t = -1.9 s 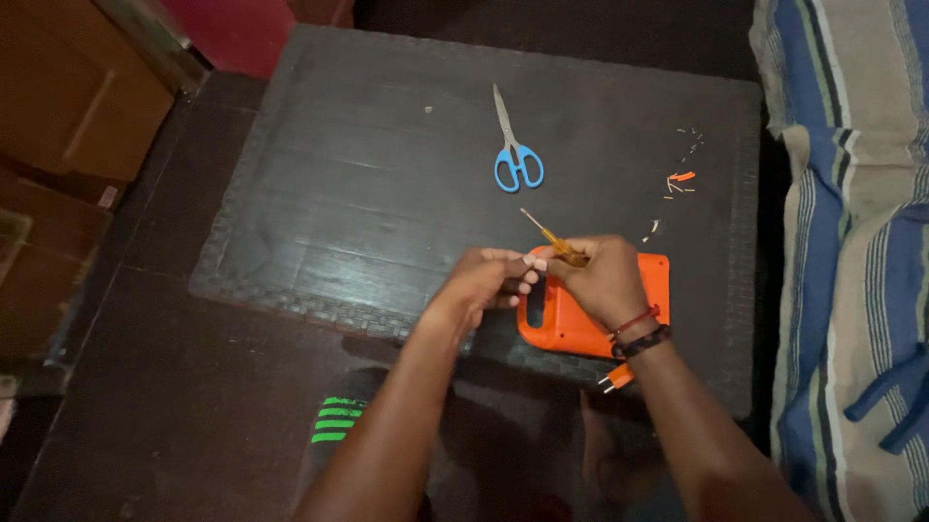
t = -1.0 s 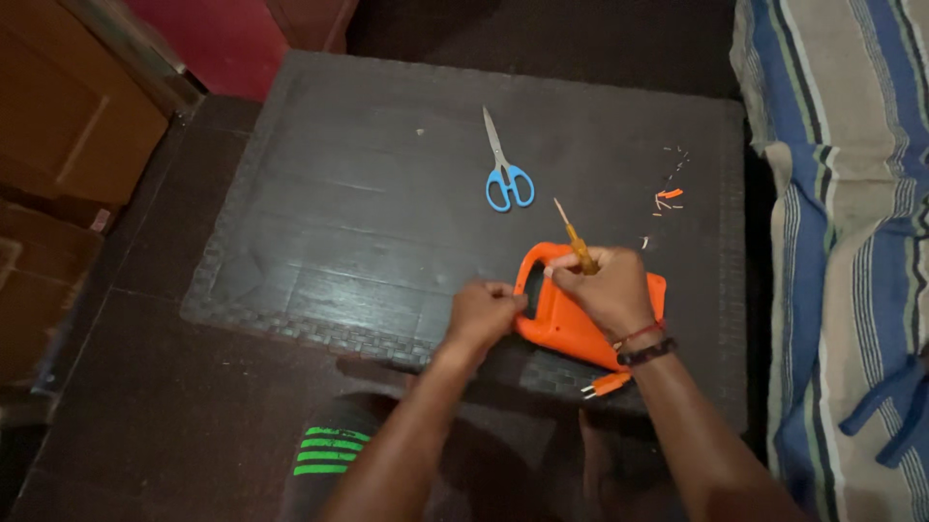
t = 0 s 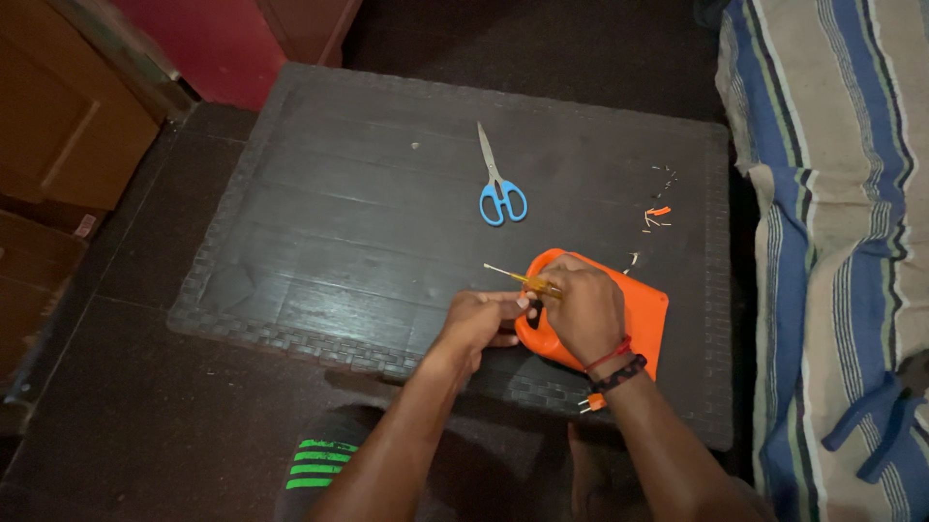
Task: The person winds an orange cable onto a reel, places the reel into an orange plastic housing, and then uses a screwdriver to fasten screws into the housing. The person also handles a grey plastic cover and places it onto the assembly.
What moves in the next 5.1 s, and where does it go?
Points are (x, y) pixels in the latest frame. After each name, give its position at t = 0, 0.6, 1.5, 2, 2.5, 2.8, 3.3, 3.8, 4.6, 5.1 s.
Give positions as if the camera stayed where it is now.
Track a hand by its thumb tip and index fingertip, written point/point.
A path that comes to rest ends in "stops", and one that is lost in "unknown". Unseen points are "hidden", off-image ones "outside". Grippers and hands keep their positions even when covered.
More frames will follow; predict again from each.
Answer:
small amber tester screwdriver: (528, 281) (522, 289) (573, 267) (561, 262) (552, 264) (550, 263) (547, 265) (548, 267) (545, 255) (540, 258)
left hand: (524, 299)/(532, 300) (522, 301)/(531, 306) (515, 292)/(507, 282) (518, 290)/(510, 285) (521, 291)/(511, 284) (520, 292)/(511, 286) stops
right hand: (545, 291)/(533, 285) (537, 294)/(526, 286) (582, 251)/(575, 254) (556, 253)/(556, 254) (542, 257)/(542, 253) (540, 256)/(543, 253) (534, 258)/(543, 254) (533, 263)/(560, 224) (549, 252)/(556, 214) (541, 255)/(547, 219)

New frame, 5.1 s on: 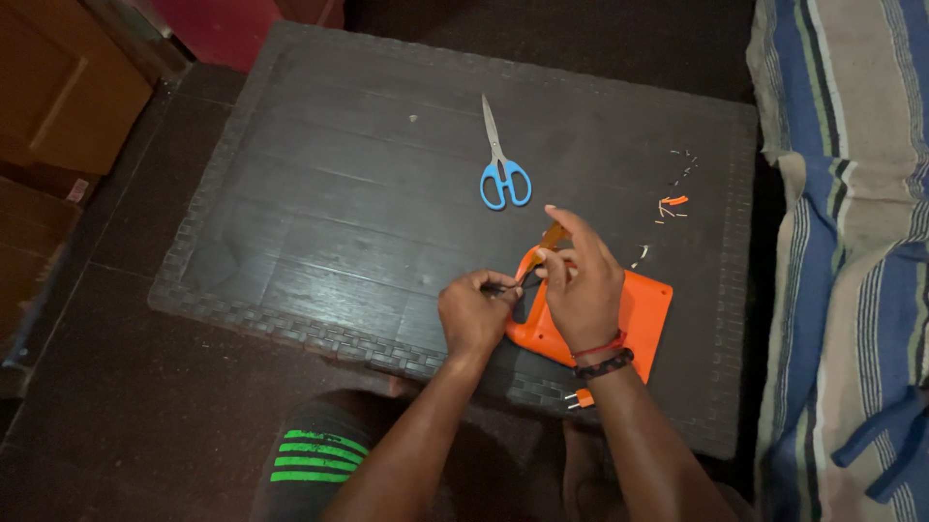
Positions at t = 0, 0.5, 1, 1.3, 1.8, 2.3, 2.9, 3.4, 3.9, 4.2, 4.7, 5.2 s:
small amber tester screwdriver: (541, 252) (527, 264) (514, 272) (519, 268) (519, 270) (519, 272) (524, 272) (541, 270) (529, 272) (525, 280) (524, 273) (530, 270)
right hand: (543, 249)/(551, 210) (532, 252)/(526, 224) (523, 257)/(508, 228) (527, 254)/(524, 228) (521, 263)/(528, 225) (524, 266)/(522, 226) (519, 270)/(528, 241) (517, 262)/(543, 248) (522, 268)/(522, 239) (527, 273)/(522, 221) (519, 269)/(524, 245) (531, 263)/(530, 249)

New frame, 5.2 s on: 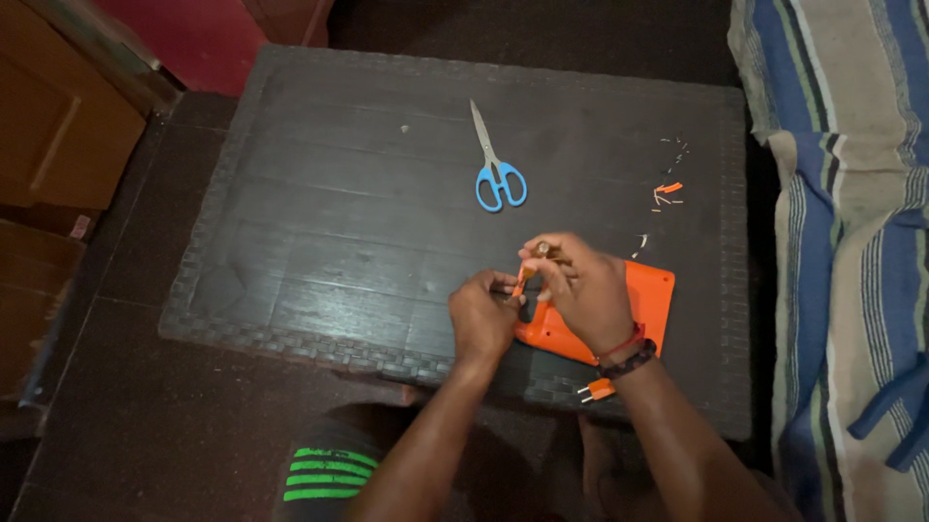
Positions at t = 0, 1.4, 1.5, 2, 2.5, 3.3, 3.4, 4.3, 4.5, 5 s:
orange plastic cable reel housing: (594, 304) (593, 303) (595, 305) (594, 304) (594, 307) (572, 298) (574, 297) (556, 332) (545, 339) (549, 316)
small amber tester screwdriver: (531, 265) (532, 266) (536, 268) (527, 268) (534, 267) (644, 272) (651, 280) (614, 282) (594, 286) (629, 267)
left hand: (520, 293)/(513, 281) (515, 289)/(513, 283) (519, 294)/(513, 285) (516, 292)/(513, 283) (515, 292)/(515, 285) (489, 308)/(462, 306) (483, 262)/(455, 274) (561, 282)/(519, 278) (547, 281)/(531, 277) (506, 283)/(492, 263)
right hand: (532, 259)/(530, 245) (530, 260)/(531, 242) (522, 256)/(541, 243) (530, 263)/(520, 247) (526, 256)/(536, 249) (658, 227)/(657, 229) (662, 227)/(655, 238) (616, 237)/(594, 241) (595, 240)/(575, 242) (650, 227)/(631, 225)

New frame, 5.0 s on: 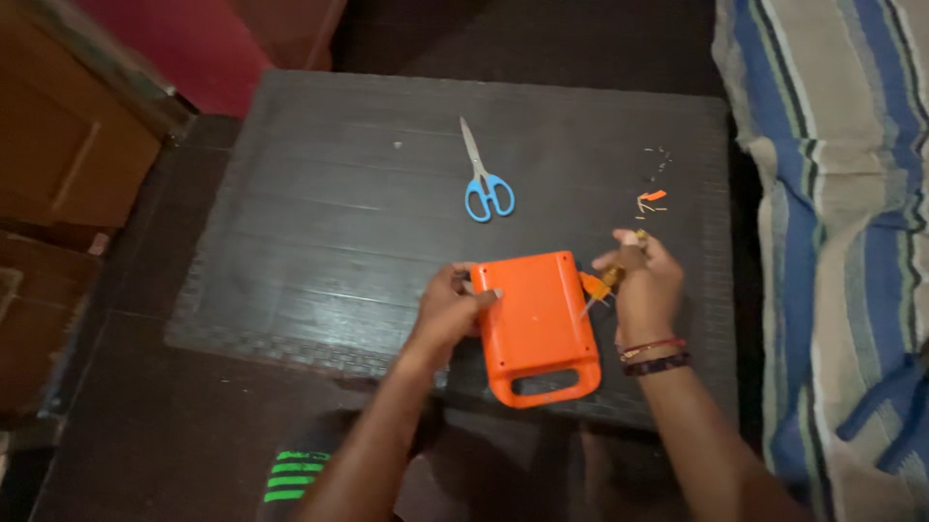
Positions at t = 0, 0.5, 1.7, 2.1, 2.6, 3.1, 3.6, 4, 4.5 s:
orange plastic cable reel housing: (534, 326) (538, 320) (559, 315) (566, 309) (561, 305) (559, 308) (520, 301) (512, 295) (513, 290)
small amber tester screwdriver: (611, 277) (605, 284) (593, 243) (571, 240) (565, 233) (553, 237) (569, 225) (567, 237) (607, 255)
left hand: (493, 295)/(480, 277) (493, 281)/(501, 281) (523, 292)/(507, 283) (540, 298)/(519, 282) (534, 295)/(516, 284) (529, 291)/(512, 282) (476, 279)/(455, 261) (469, 271)/(448, 255) (497, 267)/(436, 224)
right hand: (629, 238)/(612, 237) (566, 270)/(592, 272) (655, 217)/(633, 217) (635, 227)/(610, 220) (622, 229)/(596, 220) (599, 231)/(579, 225) (598, 225)/(589, 221) (623, 221)/(600, 229) (662, 233)/(634, 236)

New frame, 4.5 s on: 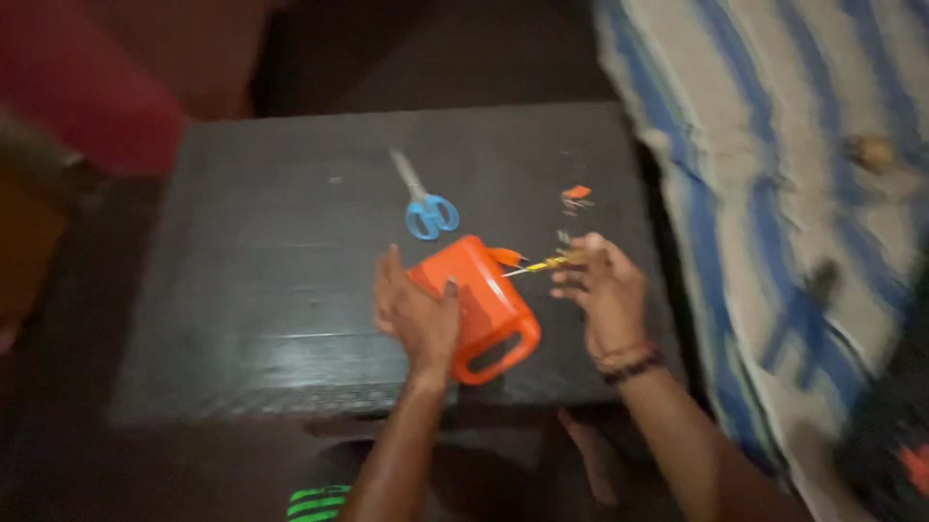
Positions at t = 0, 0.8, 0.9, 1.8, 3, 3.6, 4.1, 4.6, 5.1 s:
orange plastic cable reel housing: (472, 306) (664, 458) (664, 458) (664, 458) (480, 303) (487, 309) (512, 313) (508, 287) (495, 284)
small amber tester screwdriver: (549, 264) outside outside (821, 455) (362, 313) stops
long yellow-handled screwdriver: hidden outside outside outside (625, 279) (644, 273) (548, 250) (545, 267) (525, 270)
left hand: (455, 288)/(395, 255) outside outside (751, 437)/(738, 437) (450, 288)/(426, 278) (451, 288)/(442, 283) (493, 302)/(485, 296) (493, 300)/(477, 290) (496, 298)/(478, 288)
right hand: (594, 241)/(571, 246) outside outside outside (601, 254)/(577, 260) (633, 250)/(616, 258) (559, 245)/(529, 244) (540, 262)/(565, 212) (526, 271)/(554, 214)

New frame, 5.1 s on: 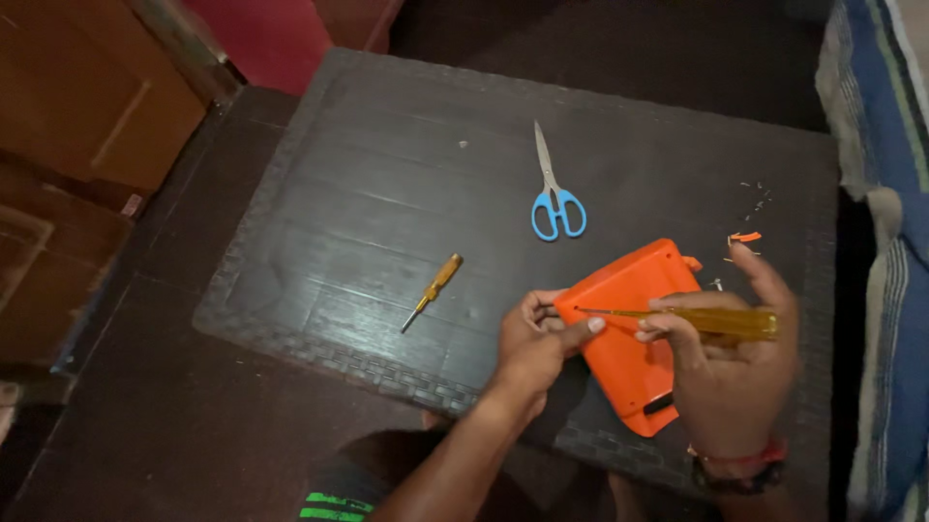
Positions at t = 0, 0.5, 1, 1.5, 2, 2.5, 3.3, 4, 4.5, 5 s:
orange plastic cable reel housing: (643, 334) (637, 343) (658, 355) (644, 364) (652, 362) stops
long yellow-handled screwdriver: (679, 319) (628, 320) (608, 320) (588, 319) (605, 313) (601, 314) (608, 303) (601, 312) (609, 302) (604, 304)
left hand: (599, 321)/(577, 300) (589, 323)/(571, 310) (587, 339)/(572, 325) (589, 336)/(569, 324) (584, 335)/(567, 322) (601, 334)/(572, 324) (595, 334)/(572, 326) stops
right hand: (666, 311)/(735, 250) (599, 323)/(695, 259) (579, 323)/(567, 265) (592, 316)/(577, 287) (571, 308)/(598, 274) (607, 312)/(591, 277) (604, 303)/(611, 283) (616, 305)/(600, 266) (584, 294)/(629, 279) (610, 304)/(601, 281)

